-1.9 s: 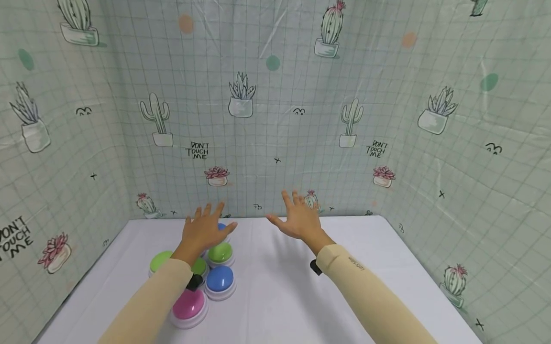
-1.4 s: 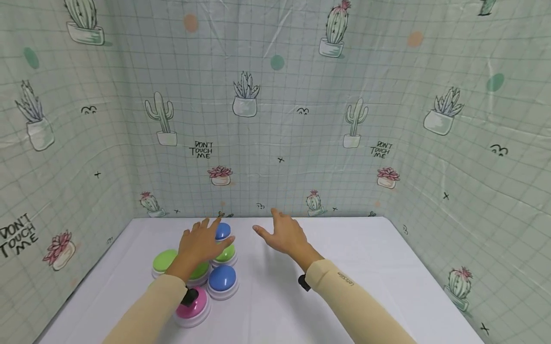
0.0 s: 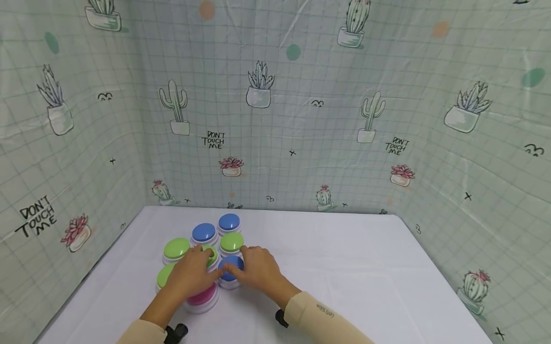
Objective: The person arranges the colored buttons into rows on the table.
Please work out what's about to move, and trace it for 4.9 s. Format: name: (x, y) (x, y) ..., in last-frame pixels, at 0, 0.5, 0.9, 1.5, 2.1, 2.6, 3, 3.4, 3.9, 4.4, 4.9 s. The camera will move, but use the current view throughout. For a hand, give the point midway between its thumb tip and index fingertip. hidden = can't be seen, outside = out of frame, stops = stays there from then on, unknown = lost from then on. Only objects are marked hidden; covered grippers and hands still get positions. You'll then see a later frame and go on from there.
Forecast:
blue round button: (229, 269) (229, 269) (230, 270) (230, 269) (231, 270) (231, 269) (234, 269) (240, 267) (250, 263) (260, 256) (267, 248)
left hand: (222, 261) (220, 271) (223, 277) (225, 277) (228, 274) (227, 274) (231, 274) (237, 272) (246, 268) (256, 258) (262, 248)
right hand: (237, 261) (238, 269) (239, 270) (239, 268) (239, 268) (240, 268) (242, 267) (248, 266) (257, 262) (266, 255) (275, 247)

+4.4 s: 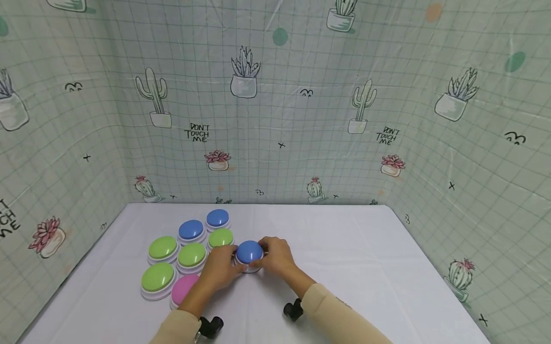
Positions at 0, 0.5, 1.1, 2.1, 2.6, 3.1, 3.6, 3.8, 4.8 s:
blue round button: (250, 254) (258, 245) (267, 235) (271, 226) stops
left hand: (246, 257) (252, 247) (262, 236) (265, 227) (265, 227) (264, 228) (264, 228) (264, 228) (262, 235)
right hand: (257, 253) (265, 244) (273, 235) (279, 226) stops

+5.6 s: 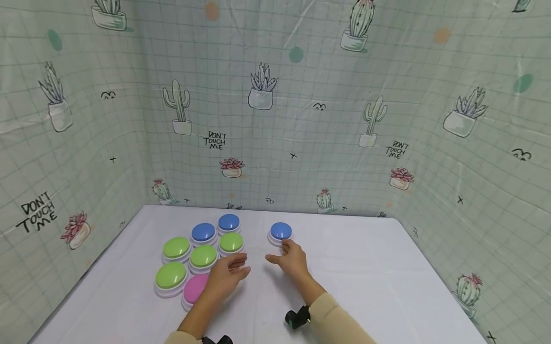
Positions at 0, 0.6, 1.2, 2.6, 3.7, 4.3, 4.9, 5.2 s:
pink round button: (198, 290) (198, 290) (198, 290) (199, 291) (219, 284) (240, 272) (263, 263) (274, 259)
left hand: (251, 260) (202, 273) (189, 288) (193, 293) (213, 284) (234, 273) (259, 264) (269, 261)
right hand: (277, 247) (238, 263) (221, 277) (210, 287) (229, 280) (249, 270) (272, 261) (282, 258)

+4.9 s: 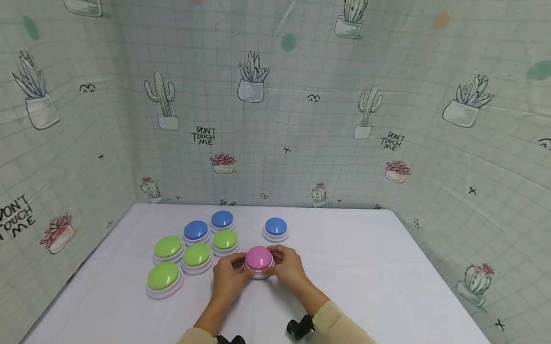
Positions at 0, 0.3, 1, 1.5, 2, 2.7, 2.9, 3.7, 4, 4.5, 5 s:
pink round button: (258, 260) (269, 256) (293, 247) (302, 237) (305, 229) (303, 227) (303, 227) (302, 228) stops
left hand: (254, 262) (264, 258) (286, 251) (292, 244) (298, 238) (300, 238) (300, 238) (299, 240) stops
right hand: (267, 258) (277, 255) (300, 247) (309, 238) (311, 230) (309, 227) (309, 227) (309, 227) (309, 228) (310, 232) (310, 233)

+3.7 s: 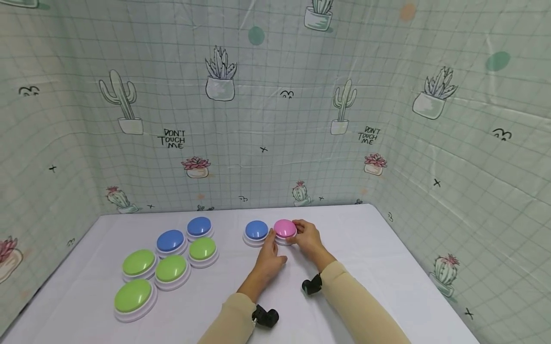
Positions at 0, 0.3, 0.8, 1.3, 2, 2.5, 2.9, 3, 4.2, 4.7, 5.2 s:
left hand: (282, 243) (282, 245) (282, 248) (282, 247) (280, 250) (265, 259) (238, 264) (233, 264) (146, 273) (134, 286) (136, 295)
right hand: (292, 229) (292, 230) (293, 234) (293, 235) (294, 233) (294, 233) (274, 233) (268, 235) (181, 278) (160, 291) (154, 297)

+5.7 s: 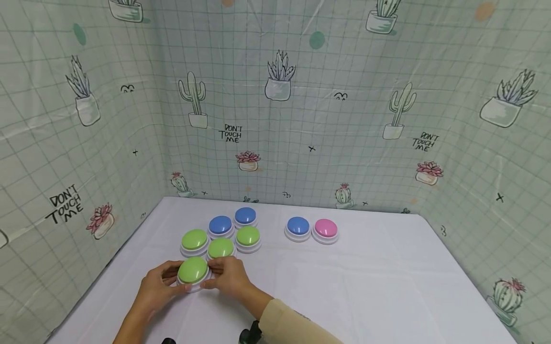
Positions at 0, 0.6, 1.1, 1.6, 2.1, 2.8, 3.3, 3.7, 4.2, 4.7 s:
green round button: (193, 272) (202, 279) (204, 279) (213, 279) (226, 278) (253, 270) (270, 264) (284, 263) (304, 259) (325, 257)
left hand: (192, 272) (198, 279) (199, 280) (207, 282) (221, 280) (247, 272) (264, 267) (278, 265) (297, 262) (315, 259)
right hand: (208, 273) (217, 276) (217, 277) (222, 279) (236, 278) (261, 268) (277, 263) (292, 261) (311, 259) (331, 257)

